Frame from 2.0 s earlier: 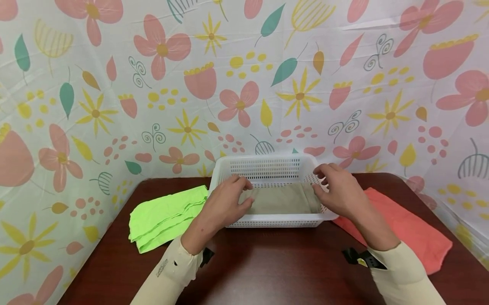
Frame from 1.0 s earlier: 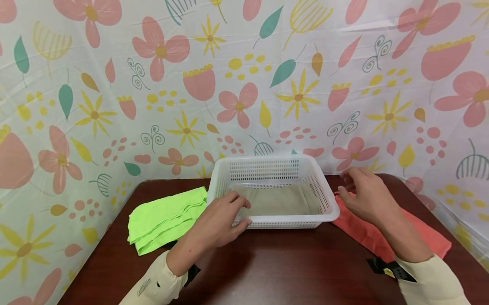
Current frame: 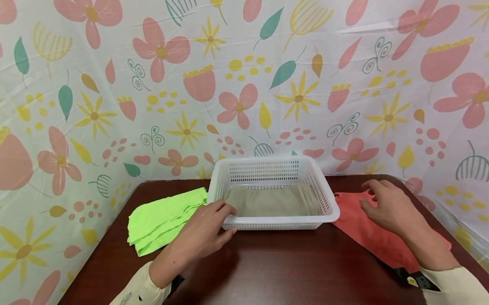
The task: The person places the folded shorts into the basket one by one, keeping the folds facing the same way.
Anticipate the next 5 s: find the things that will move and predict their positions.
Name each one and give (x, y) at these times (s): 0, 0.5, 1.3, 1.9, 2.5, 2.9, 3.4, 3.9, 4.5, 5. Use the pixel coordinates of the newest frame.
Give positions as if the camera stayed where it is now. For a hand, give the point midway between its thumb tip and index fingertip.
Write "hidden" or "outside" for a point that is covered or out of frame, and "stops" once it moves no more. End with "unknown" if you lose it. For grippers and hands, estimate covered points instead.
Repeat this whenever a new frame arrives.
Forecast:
folded coral-red shorts: (394, 230) (394, 230) (391, 230) (391, 232) (391, 236) (391, 240) (391, 243) (391, 246) (391, 249) (390, 251)
left hand: (244, 223) (235, 222) (228, 222) stops
right hand: (369, 196) (386, 206) (391, 220) (391, 223) (391, 229) (392, 233) (391, 236) (390, 240) (389, 242) (386, 247)

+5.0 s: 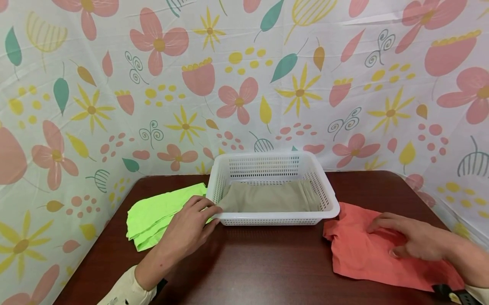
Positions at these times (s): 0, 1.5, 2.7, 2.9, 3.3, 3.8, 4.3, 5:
folded coral-red shorts: (390, 247) (386, 256) (383, 261) (382, 262) (380, 263) (379, 265) (375, 265) (368, 266)
right hand: (386, 244) (389, 255) (390, 262) (389, 263) (389, 265) (387, 267) (385, 268) (375, 267)

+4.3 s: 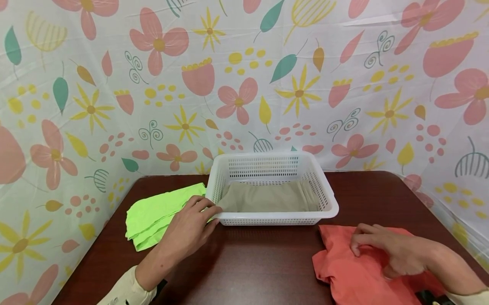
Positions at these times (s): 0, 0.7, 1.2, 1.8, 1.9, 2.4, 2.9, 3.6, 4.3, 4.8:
folded coral-red shorts: (374, 265) (366, 265) (364, 266) (360, 266) (358, 266) (354, 266) (350, 266) (346, 266) stops
right hand: (383, 268) (374, 267) (369, 267) (364, 266) (363, 266) (359, 266) (355, 267) (352, 267) (349, 267) (347, 267)

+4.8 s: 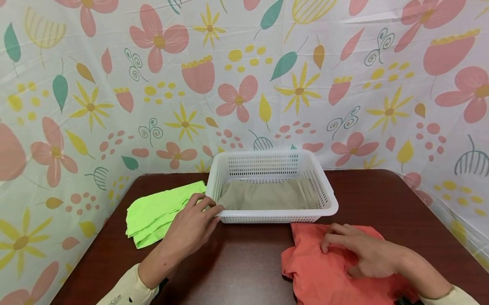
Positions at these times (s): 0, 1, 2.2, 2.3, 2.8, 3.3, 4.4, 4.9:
folded coral-red shorts: (342, 263) (336, 263) (330, 263) (330, 263) (327, 264) (323, 264) (315, 265) (312, 265)
right hand: (346, 264) (338, 264) (332, 264) (331, 264) (328, 264) (323, 264) (314, 265) (310, 265)

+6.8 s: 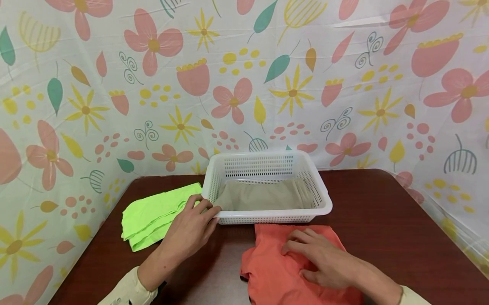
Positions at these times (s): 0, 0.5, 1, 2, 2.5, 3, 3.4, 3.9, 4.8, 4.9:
folded coral-red shorts: (300, 264) (300, 264) (298, 265) (296, 264) (292, 264) (288, 264) (285, 264) (280, 263) (272, 263) (271, 263)
right hand: (299, 265) (298, 263) (297, 264) (294, 264) (291, 263) (287, 263) (284, 263) (279, 262) (270, 262) (269, 262)

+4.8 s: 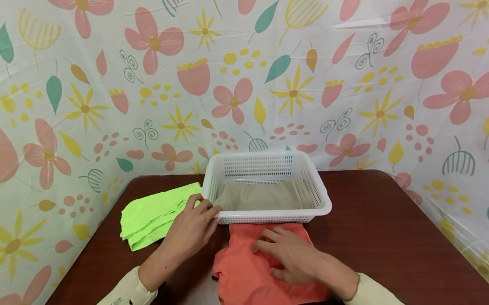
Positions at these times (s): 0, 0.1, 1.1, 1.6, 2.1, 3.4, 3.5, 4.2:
right hand: (270, 262) (269, 262) (268, 262) (269, 262) (270, 261) (279, 256) (281, 255) (297, 250)

